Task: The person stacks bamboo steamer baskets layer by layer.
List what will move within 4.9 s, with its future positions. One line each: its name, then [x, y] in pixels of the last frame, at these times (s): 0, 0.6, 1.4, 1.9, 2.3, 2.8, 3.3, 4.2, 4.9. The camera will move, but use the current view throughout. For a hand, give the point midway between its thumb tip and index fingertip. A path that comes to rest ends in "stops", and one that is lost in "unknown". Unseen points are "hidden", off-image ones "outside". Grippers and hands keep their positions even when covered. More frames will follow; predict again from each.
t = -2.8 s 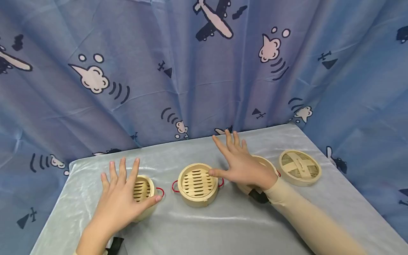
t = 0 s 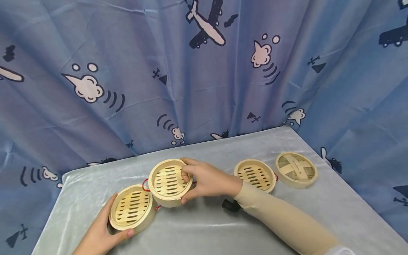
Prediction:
bamboo steamer basket with red handles: [170, 182] [143, 190] [130, 197] [126, 198] stops
right hand: [192, 192] [166, 199] [152, 205] [146, 207] [142, 209] [140, 211] [141, 211] [169, 192] [229, 174]

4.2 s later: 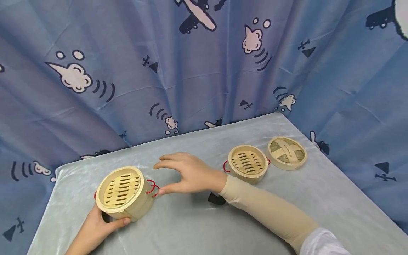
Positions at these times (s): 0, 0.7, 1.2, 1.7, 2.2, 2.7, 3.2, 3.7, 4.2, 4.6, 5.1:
bamboo steamer basket with red handles: [247, 164] [247, 164] [247, 164] [247, 164] [246, 162] [246, 163] [244, 163] [227, 164] [204, 164] [185, 164] [160, 169]
left hand: [130, 202] [131, 203] [127, 201] [116, 199] [119, 198] [116, 197] stops
right hand: [165, 180] [222, 160] [246, 159] [253, 161] [260, 171] [266, 174] [265, 173] [248, 174] [227, 173] [209, 174] [185, 178]

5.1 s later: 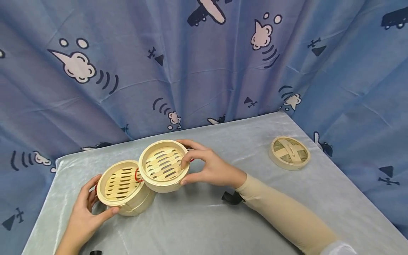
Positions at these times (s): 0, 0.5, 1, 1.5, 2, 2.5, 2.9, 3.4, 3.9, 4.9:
bamboo steamer basket with red handles: [164, 165] [138, 170] [123, 171] [115, 174] [114, 176] stops
right hand: [190, 176] [165, 179] [148, 181] [139, 183] [137, 185] [135, 185] [152, 169] [175, 163] [200, 152] [244, 146]

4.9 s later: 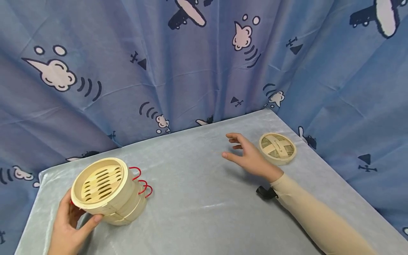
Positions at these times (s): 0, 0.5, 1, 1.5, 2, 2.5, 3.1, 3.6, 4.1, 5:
woven bamboo steamer lid: [277, 148] [277, 148] [277, 148] [277, 148] [276, 148] [276, 147] [276, 147] [274, 147] [271, 147] [260, 145]
right hand: [232, 144] [249, 142] [267, 139] [280, 141] [286, 141] [283, 146] [283, 151] [283, 150] [281, 150] [270, 148]

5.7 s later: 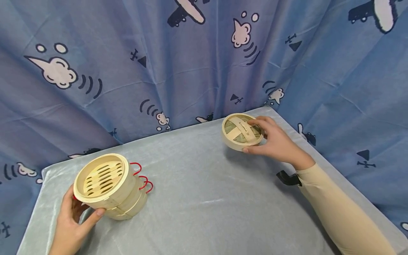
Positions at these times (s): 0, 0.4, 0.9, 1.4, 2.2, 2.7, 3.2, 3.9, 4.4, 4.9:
woven bamboo steamer lid: [242, 132] [227, 130] [207, 130] [189, 132] [151, 136] [130, 144] [109, 157] [98, 169] [96, 171] [93, 173]
right hand: [252, 136] [237, 134] [218, 134] [201, 136] [165, 141] [144, 149] [124, 161] [113, 173] [109, 174] [115, 172]

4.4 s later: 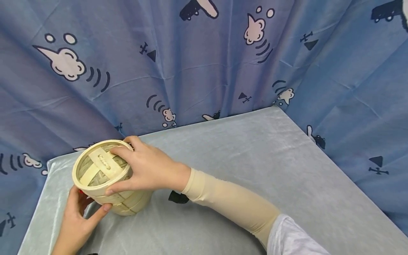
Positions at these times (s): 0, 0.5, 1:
right hand: [116, 171] [123, 169] [130, 172]

